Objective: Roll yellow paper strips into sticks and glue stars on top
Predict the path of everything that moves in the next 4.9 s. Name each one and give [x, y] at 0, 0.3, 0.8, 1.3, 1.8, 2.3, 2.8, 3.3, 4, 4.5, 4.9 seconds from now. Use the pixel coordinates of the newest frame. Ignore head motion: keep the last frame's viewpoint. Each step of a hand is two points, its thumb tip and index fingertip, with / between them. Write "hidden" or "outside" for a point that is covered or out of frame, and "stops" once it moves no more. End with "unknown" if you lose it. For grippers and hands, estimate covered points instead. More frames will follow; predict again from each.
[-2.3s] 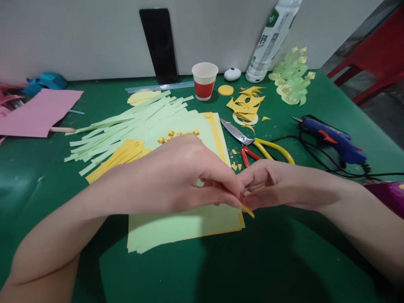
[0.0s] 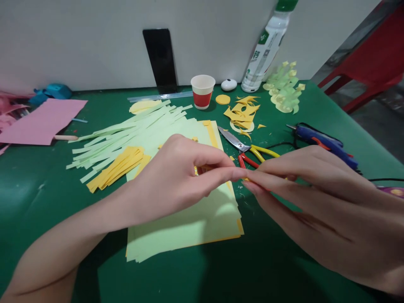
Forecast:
rolled yellow paper stick: [245, 178] [246, 180] [245, 159] [247, 155] [246, 153] [247, 158] [249, 157] [246, 156] [253, 166] [253, 169] [249, 167]
left hand: [245, 171]/[228, 190] [250, 173]/[234, 194] [245, 158]/[238, 180] [243, 155]/[240, 164] [244, 151]/[236, 164] [244, 156]/[237, 171] [245, 156]/[240, 168] [242, 155]/[236, 169] [249, 159]/[239, 184] [252, 163]/[246, 186] [249, 161]/[241, 185]

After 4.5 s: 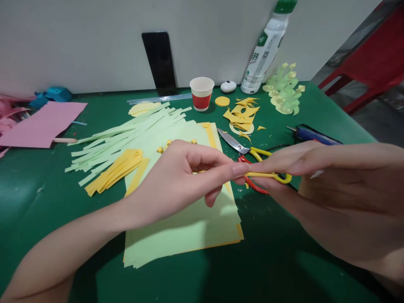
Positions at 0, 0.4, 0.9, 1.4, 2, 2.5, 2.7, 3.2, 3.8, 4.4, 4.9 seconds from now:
rolled yellow paper stick: [251, 174] [247, 172] [232, 153] [231, 148] [233, 150] stops
left hand: [250, 169]/[245, 192] [248, 166]/[239, 191] [229, 153]/[219, 171] [225, 146]/[221, 165] [230, 146]/[223, 168] [229, 147]/[221, 168] [228, 146]/[222, 168] [228, 147]/[223, 169] [229, 146]/[224, 169] [230, 145]/[227, 169] [230, 144]/[227, 169]
right hand: [256, 181]/[275, 182] [252, 177]/[268, 176] [252, 156]/[262, 148] [244, 156]/[243, 162] [243, 151]/[259, 166] [231, 159]/[263, 161] [230, 155]/[241, 162] [240, 154]/[237, 150] [244, 156]/[240, 150] [244, 156]/[235, 150] [240, 159]/[238, 152]

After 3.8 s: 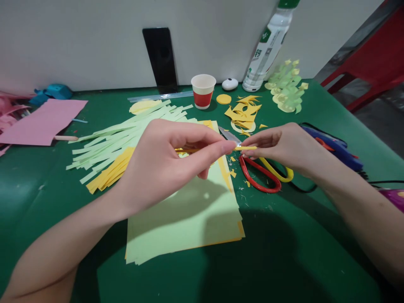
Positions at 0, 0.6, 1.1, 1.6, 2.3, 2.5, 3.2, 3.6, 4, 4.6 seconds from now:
rolled yellow paper stick: [238, 148] [239, 148] [239, 148] [238, 147] [218, 145] [215, 139] [223, 140] [245, 153] [255, 164] [254, 166]
left hand: [232, 144]/[227, 168] [234, 143]/[231, 167] [233, 142]/[230, 168] [234, 143]/[231, 167] [216, 148]/[221, 148] [213, 146]/[220, 142] [224, 147]/[227, 150] [236, 165]/[246, 166] [231, 168]/[243, 167] [221, 171]/[241, 167]
right hand: [245, 155]/[242, 148] [246, 154]/[237, 149] [242, 158]/[240, 150] [243, 145]/[236, 147] [240, 154]/[236, 155] [241, 157]/[236, 153] [247, 139]/[249, 143] [249, 163]/[248, 161] [250, 164]/[255, 170] [254, 165]/[257, 170]

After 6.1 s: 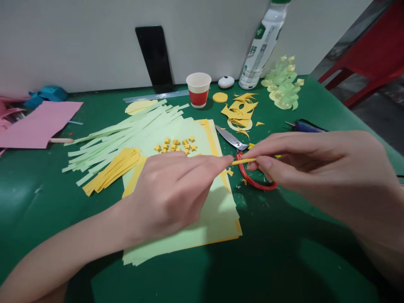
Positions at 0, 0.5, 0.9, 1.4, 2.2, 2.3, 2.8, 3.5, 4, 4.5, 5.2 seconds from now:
rolled yellow paper stick: [245, 161] [247, 162] [244, 162] [241, 166] [246, 163] [246, 161] [244, 162] [245, 165] [245, 166] [241, 170] [247, 167]
left hand: [212, 169]/[228, 163] [216, 171]/[231, 166] [214, 171]/[229, 166] [212, 171]/[228, 167] [213, 168]/[230, 165] [213, 168]/[230, 164] [214, 170]/[229, 163] [211, 171]/[229, 170] stops
right hand: [254, 159]/[243, 166] [260, 153]/[252, 169] [261, 149]/[257, 161] [249, 158]/[253, 168] [257, 147]/[257, 156] [258, 147]/[257, 157] [256, 156]/[255, 161] [271, 146]/[266, 154] [249, 159]/[246, 165] [244, 166]/[242, 169] [282, 139]/[274, 153]

